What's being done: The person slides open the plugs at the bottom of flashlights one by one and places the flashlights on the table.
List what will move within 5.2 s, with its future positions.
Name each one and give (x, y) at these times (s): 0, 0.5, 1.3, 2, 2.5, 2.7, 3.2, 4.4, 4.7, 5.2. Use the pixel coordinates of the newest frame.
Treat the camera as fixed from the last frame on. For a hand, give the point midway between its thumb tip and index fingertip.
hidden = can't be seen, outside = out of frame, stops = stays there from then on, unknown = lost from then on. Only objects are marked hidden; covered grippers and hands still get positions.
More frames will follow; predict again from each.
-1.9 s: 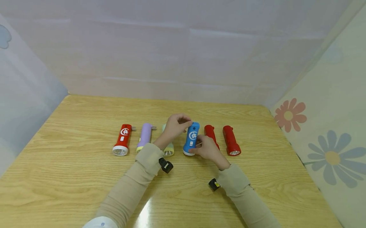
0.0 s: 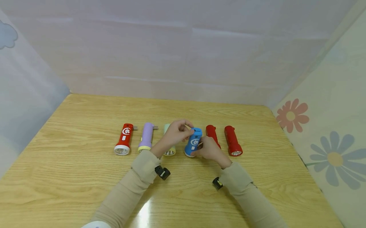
left hand: (198, 130) (198, 133) (198, 134) (199, 134) (199, 134) (199, 134) (200, 134) (201, 135) (201, 135) (200, 137)

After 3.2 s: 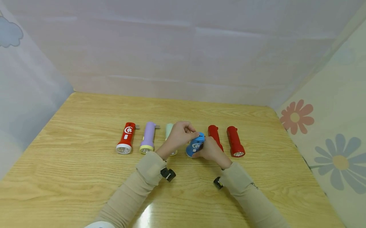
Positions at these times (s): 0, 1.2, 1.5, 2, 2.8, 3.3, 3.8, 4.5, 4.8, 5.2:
left hand: (202, 134) (203, 135) (203, 135) (201, 138) (201, 137) (201, 135) (199, 131) (198, 129) stops

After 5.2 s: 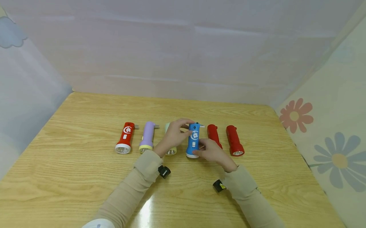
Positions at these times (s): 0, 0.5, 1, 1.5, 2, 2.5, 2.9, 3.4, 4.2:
left hand: (198, 127) (196, 126) (195, 127) (195, 129) (197, 133) (196, 136) (196, 133) (197, 132) (202, 126)
right hand: (197, 148) (197, 145) (198, 144) (197, 143) (197, 143) (197, 142) (197, 142) (198, 142) (209, 142)

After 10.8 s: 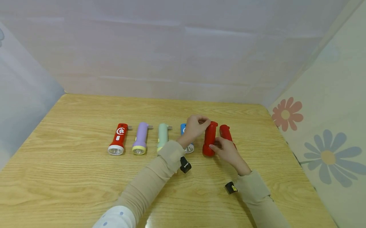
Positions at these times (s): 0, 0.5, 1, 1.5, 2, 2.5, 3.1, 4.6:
plain red flashlight: (210, 139) (211, 140) (211, 142) (212, 144) (212, 147) stops
left hand: (214, 121) (216, 124) (218, 128) (218, 132) (219, 137) stops
right hand: (215, 144) (215, 146) (214, 148) (213, 151) stops

